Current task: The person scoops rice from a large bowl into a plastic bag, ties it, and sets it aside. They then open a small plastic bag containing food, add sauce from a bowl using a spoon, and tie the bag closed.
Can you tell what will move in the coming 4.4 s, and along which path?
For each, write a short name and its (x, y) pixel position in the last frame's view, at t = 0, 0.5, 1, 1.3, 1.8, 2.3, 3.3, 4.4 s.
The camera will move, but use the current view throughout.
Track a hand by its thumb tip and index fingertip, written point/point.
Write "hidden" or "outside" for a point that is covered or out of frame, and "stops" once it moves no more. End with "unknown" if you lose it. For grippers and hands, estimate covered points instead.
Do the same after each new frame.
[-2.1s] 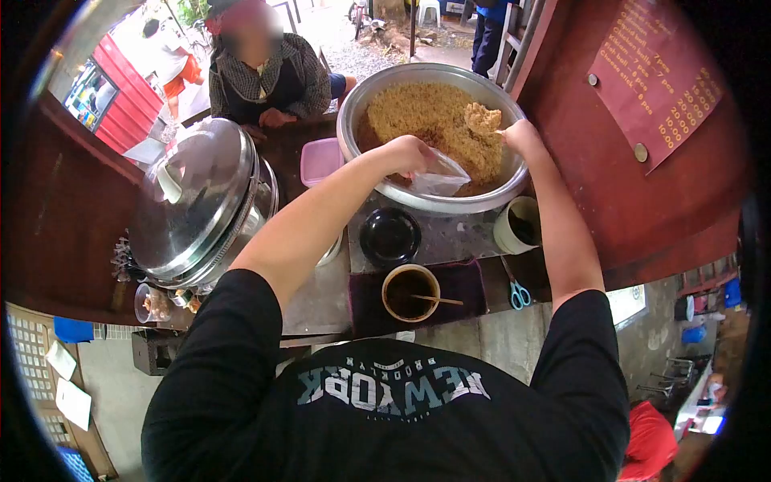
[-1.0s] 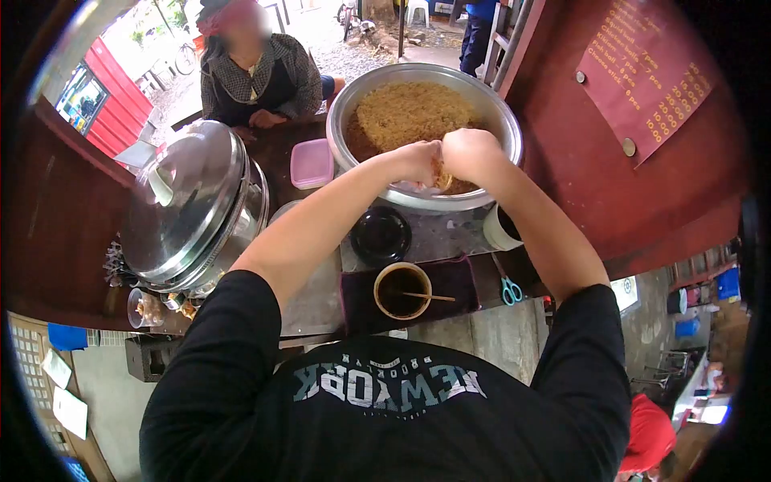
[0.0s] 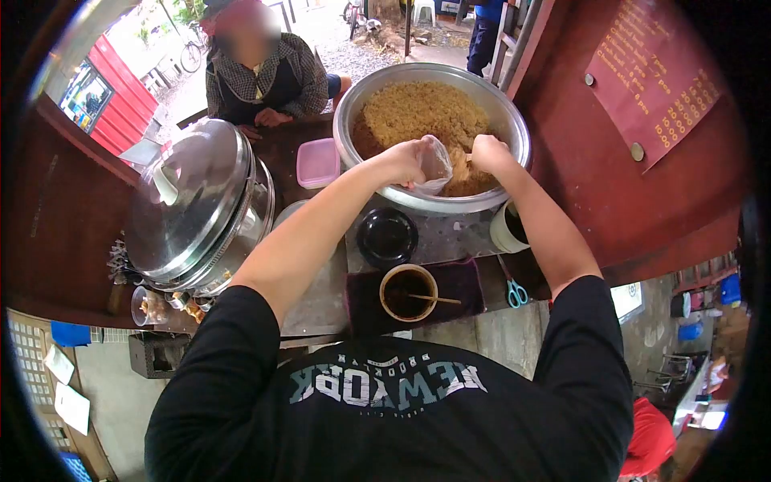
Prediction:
clear plastic bag of rice: (432, 167) (432, 169) (446, 187) (441, 169) (435, 162) (420, 158) (420, 144) (437, 162)
cream rice paddle: (460, 163) (476, 141) (476, 144) (476, 147) (455, 184) (469, 132) (455, 176) (460, 143)
left hand: (422, 184)/(431, 144) (421, 180)/(432, 144) (448, 182)/(460, 153) (434, 174)/(444, 138) (424, 170)/(438, 129) (411, 166)/(423, 127) (402, 135)/(437, 108) (431, 159)/(443, 122)
right hand: (475, 154)/(481, 151) (510, 146)/(509, 146) (461, 162)/(464, 155) (510, 127)/(511, 125) (473, 173)/(476, 173) (497, 135)/(501, 131) (474, 164)/(477, 163) (489, 119)/(490, 116)

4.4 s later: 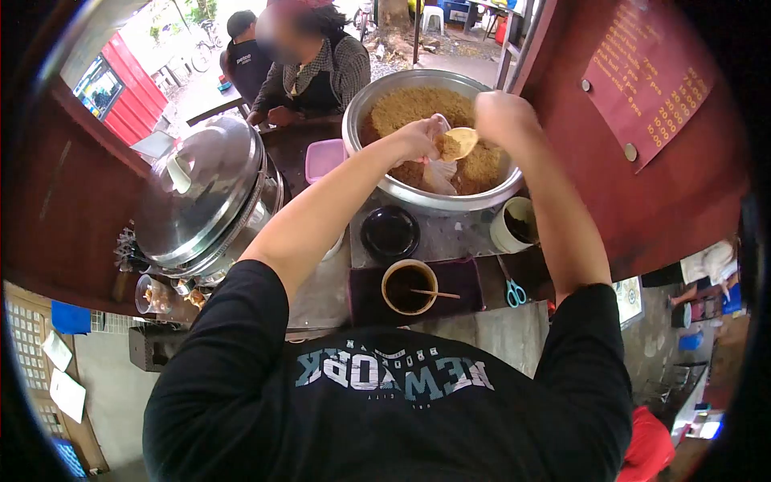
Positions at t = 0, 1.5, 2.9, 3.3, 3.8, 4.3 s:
clear plastic bag of rice: (440, 163) (431, 133) (413, 142) (401, 121) (340, 92) (386, 115)
cream rice paddle: (460, 142) (471, 187) (471, 187) (471, 187) (471, 187) hidden
left hand: (434, 159)/(446, 125) (413, 103)/(420, 101) (410, 92)/(407, 81) (383, 83)/(379, 79) (385, 101)/(389, 89) (370, 108)/(371, 106)
right hand: (488, 121)/(489, 118) (469, 97)/(474, 107) (406, 134)/(404, 135) (413, 112)/(412, 113) (363, 80)/(368, 80) (389, 100)/(388, 99)

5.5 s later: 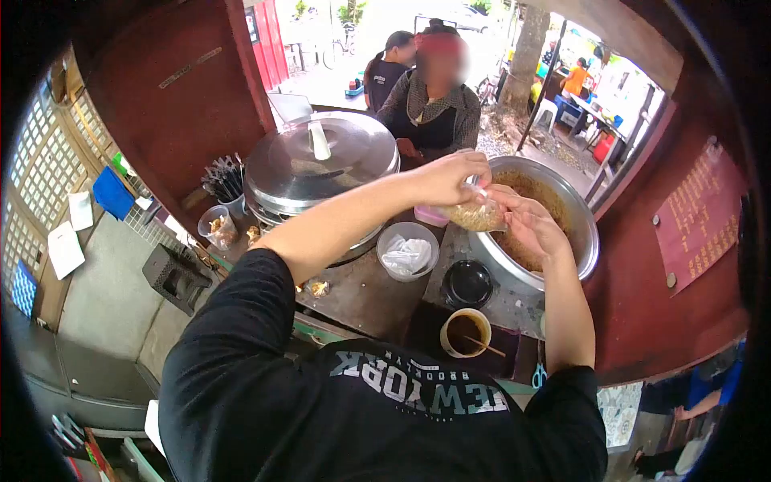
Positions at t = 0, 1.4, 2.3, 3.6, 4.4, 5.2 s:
clear plastic bag of rice: (476, 211) (481, 223) (498, 193) (633, 317) (551, 150) (409, 141)
steel domed lid with white handle: (320, 159) (320, 159) (335, 165) (536, 224) (536, 198) (536, 198)
left hand: (479, 202)/(481, 186) (326, 214)/(337, 192) (333, 139)/(324, 131) (564, 195)/(556, 182) (509, 283)/(523, 269) (250, 364)/(253, 368)
right hand: (527, 215)/(486, 196) (503, 180)/(469, 177) (532, 164)/(507, 154) (670, 312)/(650, 282) (563, 118)/(540, 121) (405, 124)/(403, 135)

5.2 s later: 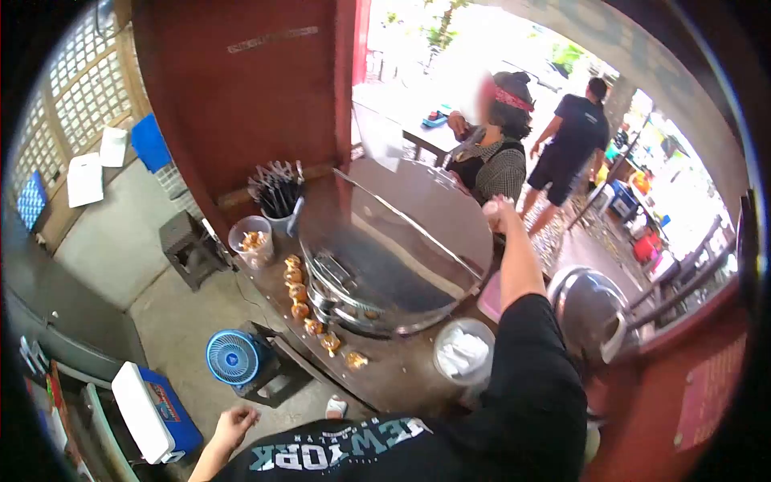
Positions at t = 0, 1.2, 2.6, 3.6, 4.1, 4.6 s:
clear plastic bag of rice: (492, 213) (481, 158) (476, 146) hidden hidden hidden
steel domed lid with white handle: (599, 316) (599, 316) (599, 316) (599, 316) (599, 316) (591, 343)
left hand: (255, 414)/(256, 418) (211, 464)/(213, 464) (231, 468)/(234, 469) (249, 451)/(246, 450) (272, 408)/(269, 407) (285, 406)/(281, 404)
right hand: (495, 193)/(487, 204) (480, 162)/(488, 155) (472, 123)/(488, 124) (456, 146)/(461, 134) (606, 288)/(611, 271) (611, 339)/(622, 328)

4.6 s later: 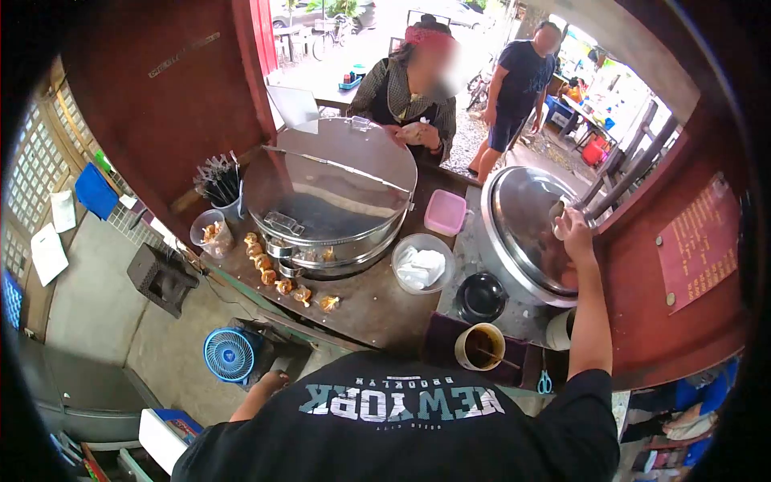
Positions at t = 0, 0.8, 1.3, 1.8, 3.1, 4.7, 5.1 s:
wrapped black plastic utensil: hidden hidden hidden (209, 188) (400, 109) hidden hidden
left hand: (289, 379)/(285, 380) (348, 372)/(347, 373) (295, 286)/(292, 287) (214, 195)/(203, 202) (398, 81)/(395, 79) unknown
right hand: (559, 218)/(567, 208) (461, 374)/(452, 359) (448, 367)/(453, 363) (408, 365)/(410, 361) (457, 382)/(463, 380) unknown

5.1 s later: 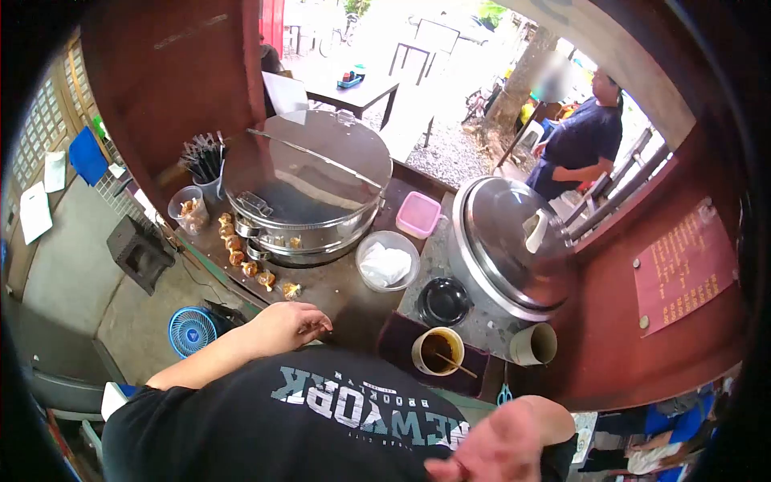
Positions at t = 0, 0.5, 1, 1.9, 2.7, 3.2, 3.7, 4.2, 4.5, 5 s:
left hand: (320, 335)/(326, 330) (328, 340)/(328, 335) (338, 319)/(334, 313) (379, 272)/(374, 267) (380, 268)/(388, 260) (379, 267)/(382, 259) (379, 272)/(376, 263) stops
right hand: (446, 467)/outside (460, 420)/(462, 408) (464, 360)/(473, 347) (376, 370)/(375, 354) (386, 370)/(383, 354) (403, 379)/(398, 364) (409, 384)/(403, 368) (401, 384)/(396, 368) (396, 383)/(394, 368) (391, 383)/(390, 368)

